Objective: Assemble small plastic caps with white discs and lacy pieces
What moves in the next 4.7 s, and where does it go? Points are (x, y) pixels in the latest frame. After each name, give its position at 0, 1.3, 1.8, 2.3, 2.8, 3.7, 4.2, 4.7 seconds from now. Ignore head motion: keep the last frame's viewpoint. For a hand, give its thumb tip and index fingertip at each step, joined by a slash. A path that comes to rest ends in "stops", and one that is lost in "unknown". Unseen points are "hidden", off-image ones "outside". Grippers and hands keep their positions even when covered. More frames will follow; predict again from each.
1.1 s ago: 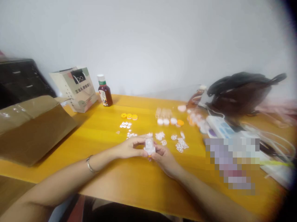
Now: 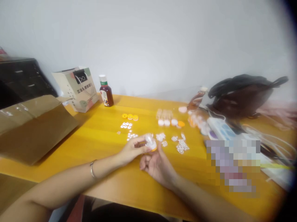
clear and orange plastic cap assembly: (151, 143) (193, 122) (198, 126) hidden hidden hidden hidden hidden
small white disc: hidden hidden hidden hidden hidden (124, 125) (145, 153) (145, 153)
right hand: (158, 141)/(146, 153) (188, 124)/(194, 119) (197, 127)/(199, 124) (177, 129)/(178, 130) (148, 155)/(153, 161) (149, 155)/(155, 159) (150, 160)/(156, 159) (150, 158)/(155, 159)

